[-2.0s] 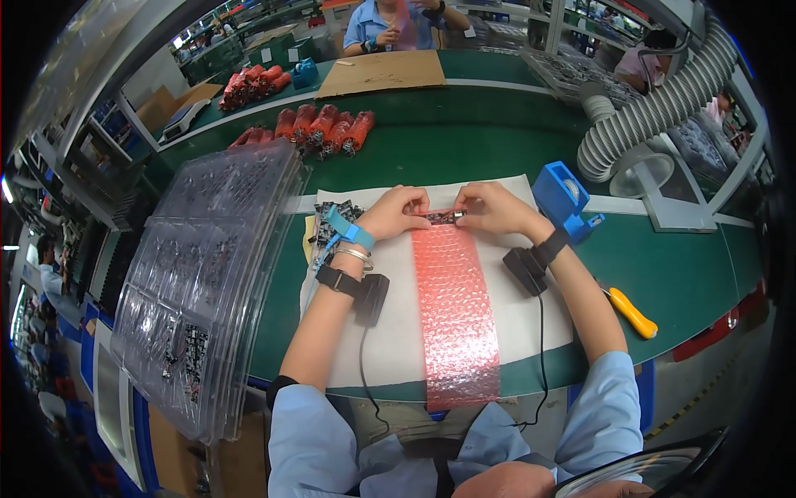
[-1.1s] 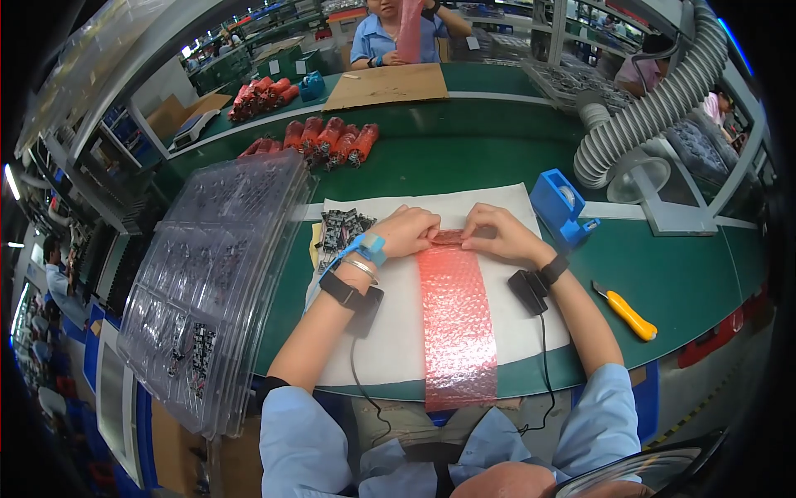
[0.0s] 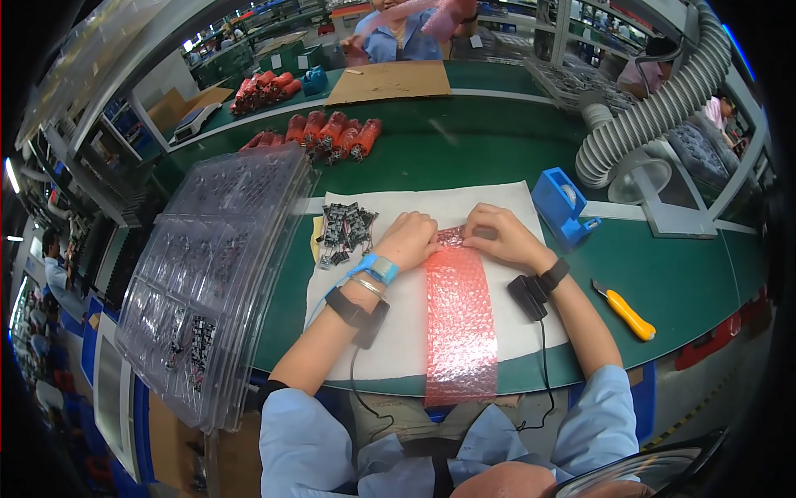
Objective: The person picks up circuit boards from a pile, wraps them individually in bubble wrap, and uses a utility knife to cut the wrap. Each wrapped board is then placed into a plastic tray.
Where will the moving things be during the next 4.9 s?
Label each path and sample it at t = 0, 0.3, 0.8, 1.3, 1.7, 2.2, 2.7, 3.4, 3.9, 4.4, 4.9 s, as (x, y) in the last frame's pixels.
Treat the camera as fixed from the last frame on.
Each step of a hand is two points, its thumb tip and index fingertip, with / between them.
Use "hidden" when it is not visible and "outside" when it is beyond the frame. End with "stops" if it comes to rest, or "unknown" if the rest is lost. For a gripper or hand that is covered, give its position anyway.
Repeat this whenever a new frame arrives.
pink bubble wrap strip: (460, 317) (459, 314) (451, 321) (472, 315) (477, 319) (475, 317) (471, 313) stops
small black circuit board: hidden hidden hidden hidden (370, 212) (382, 190) (415, 186) (512, 216) (508, 225) stops
left hand: (439, 245)/(429, 240) (438, 245)/(442, 240) (434, 279)/(446, 252) (432, 273)/(446, 245) (438, 266)/(455, 246) (433, 267)/(450, 247) (427, 270)/(451, 241) (425, 272)/(448, 247) (421, 272)/(449, 244) stops
right hand: (468, 243)/(470, 236) (470, 241)/(471, 234) (474, 247)/(469, 242) (451, 226)/(448, 221) (370, 221)/(378, 207) (373, 172)/(375, 167) (426, 180)/(416, 163) (498, 222)/(503, 203) (506, 239)/(510, 216) (512, 237)/(511, 222) (514, 239)/(510, 226)

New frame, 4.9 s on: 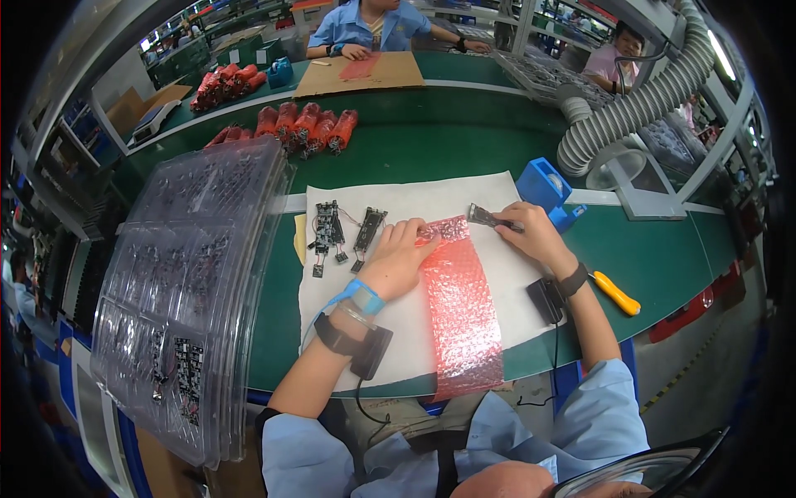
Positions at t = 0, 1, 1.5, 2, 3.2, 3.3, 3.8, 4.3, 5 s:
pink bubble wrap strip: (463, 305) (460, 310) (457, 313) (457, 310) (458, 318) (458, 322) (459, 318) (462, 319) (476, 316)
small black circuit board: (489, 218) (435, 230) (436, 232) (442, 231) hidden hidden hidden hidden hidden
left hand: (408, 264)/(437, 236) (408, 260)/(433, 244) (424, 229)/(415, 226) (426, 233)/(414, 226) (431, 251)/(431, 237) (431, 257)/(432, 242) (437, 268)/(433, 252) (438, 267)/(431, 253) (446, 277)/(441, 244)
right hand: (501, 229)/(497, 216) (459, 235)/(446, 225) (456, 233)/(444, 225) (458, 220)/(449, 215) (467, 249)/(465, 237) (466, 253)/(461, 240) (470, 259)/(464, 241) (473, 252)/(460, 239) (337, 248)/(342, 225)

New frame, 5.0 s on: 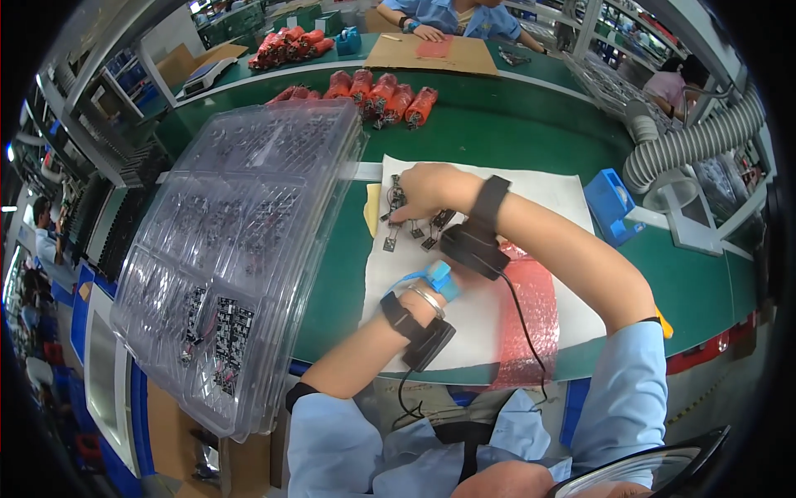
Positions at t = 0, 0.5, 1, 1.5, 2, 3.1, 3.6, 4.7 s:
pink bubble wrap strip: (527, 311) (523, 319) (520, 321) (519, 316) (519, 322) (515, 320) (516, 323) (505, 321)
small black circuit board: (396, 198) (395, 184) (421, 129) (517, 228) (507, 248) (510, 253) (514, 265) hidden
left hand: (505, 268)/(503, 234) (476, 255)/(474, 213) (497, 260)/(501, 239) (502, 261)/(495, 223) (498, 267)/(492, 234) (501, 261)/(495, 241) (501, 279)/(505, 251) (491, 275)/(491, 245)
right hand: (401, 224)/(407, 202) (398, 221)/(422, 213) (438, 163)/(449, 165) (547, 233)/(530, 213) (535, 264)/(524, 242) (536, 271)/(520, 248) (536, 271)/(532, 256) (526, 270)/(519, 246)

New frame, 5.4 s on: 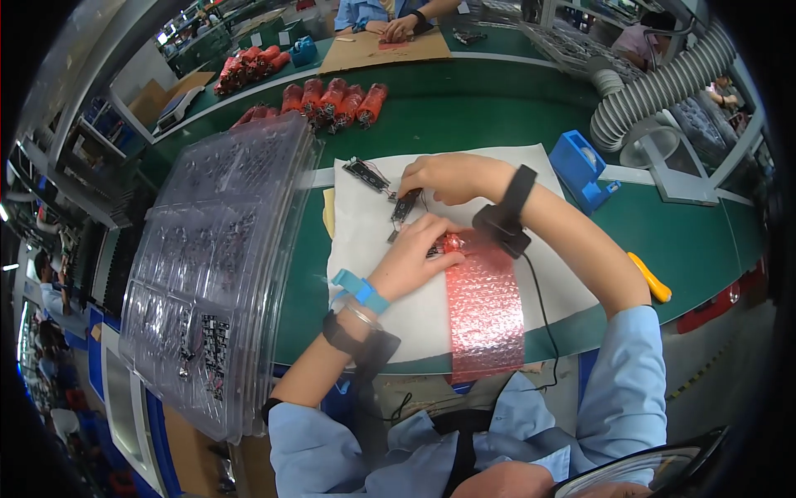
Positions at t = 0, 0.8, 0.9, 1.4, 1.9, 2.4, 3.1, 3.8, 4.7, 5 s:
pink bubble wrap strip: (484, 306) (483, 304) (484, 306) (481, 309) (476, 309) (475, 310) (469, 314) (460, 311) (478, 298) (472, 302)
small black circuit board: (405, 204) (472, 205) (478, 222) (470, 235) (474, 235) (476, 242) (485, 270) (486, 264) (474, 235) (474, 240)
left hand: (460, 259)/(459, 230) (461, 259)/(435, 204) (462, 258)/(433, 203) (457, 259)/(449, 214) (452, 232)/(449, 226) (454, 253)/(451, 237) (464, 278)/(460, 247) (459, 271)/(455, 247) (473, 311)/(473, 272) (466, 309)/(467, 271)
right hand: (427, 195)/(404, 188) (494, 222)/(481, 197) (498, 238)/(486, 214) (490, 246)/(483, 225) (488, 244)/(478, 228) (489, 250)/(480, 230) (493, 272)/(491, 249) (501, 274)/(487, 239) (494, 229)/(481, 214) (497, 242)/(485, 216)

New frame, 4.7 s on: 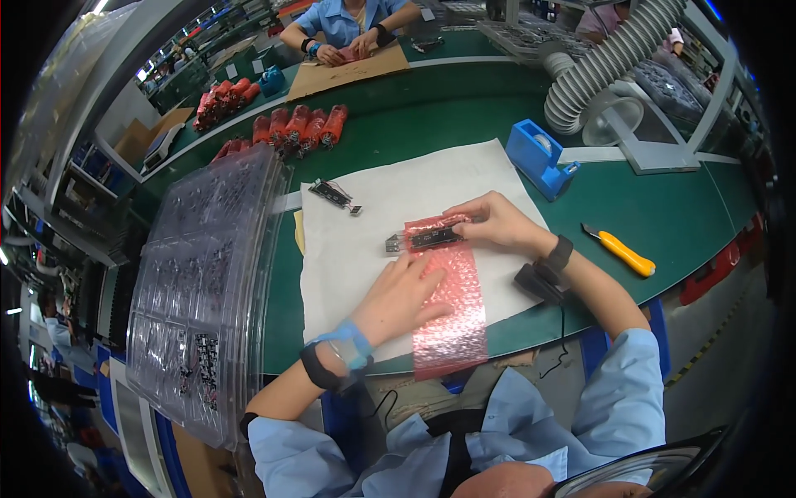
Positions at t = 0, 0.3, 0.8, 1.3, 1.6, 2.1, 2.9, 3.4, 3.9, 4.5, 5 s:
pink bubble wrap strip: (448, 296) (443, 301) (437, 311) (435, 314) (439, 310) (451, 295) (458, 297) (461, 295) (459, 292) (460, 295) (455, 297)
small black circuit board: (330, 193) (330, 193) (330, 193) (330, 193) (330, 193) (330, 193) (335, 193) (368, 187) (438, 172) (428, 212) (427, 219)
left hand: (443, 310)/(440, 272) (438, 309)/(435, 271) (430, 298)/(429, 267) (428, 263)/(427, 247) (430, 265)/(428, 247) (429, 243)/(425, 221) (437, 246)/(433, 217) (435, 245)/(427, 216) (437, 238)/(412, 197) (437, 237)/(402, 181) (433, 238)/(414, 190)
right hand: (456, 228)/(444, 215) (460, 240)/(446, 217) (455, 258)/(441, 235) (453, 270)/(441, 248) (454, 265)/(449, 251) (452, 241)/(439, 220) (342, 204)/(343, 183) (384, 168)/(379, 166) (446, 189)/(441, 169) (435, 226)/(424, 200) (438, 233)/(427, 213)

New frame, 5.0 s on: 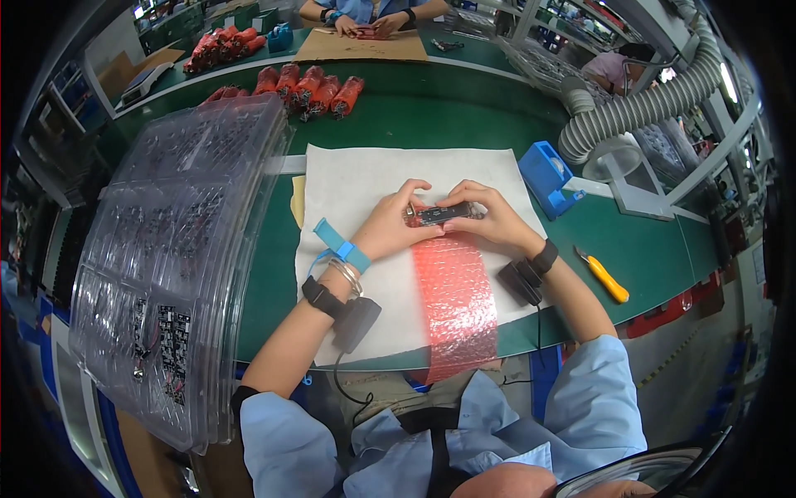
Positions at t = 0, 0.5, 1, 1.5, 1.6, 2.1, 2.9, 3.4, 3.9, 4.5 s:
small black circuit board: (444, 213) (443, 212) (445, 216) (445, 224) (445, 226) (455, 224) (455, 220) (446, 222) (447, 245) (458, 259)
left hand: (443, 234)/(430, 181) (429, 224)/(427, 207) (430, 214)/(423, 206) (429, 226)/(425, 218) (431, 230)/(426, 219) (436, 246)/(431, 235) (430, 239)/(425, 230) (429, 231)/(425, 217) (427, 252)/(431, 231) (430, 258)/(442, 240)
right hand: (448, 229)/(439, 207) (468, 220)/(455, 202) (464, 225)/(455, 208) (465, 233)/(456, 216) (463, 236)/(458, 218) (464, 235)/(462, 220) (464, 232)/(456, 217) (464, 232)/(454, 217) (468, 253)/(454, 225) (472, 264)/(468, 242)

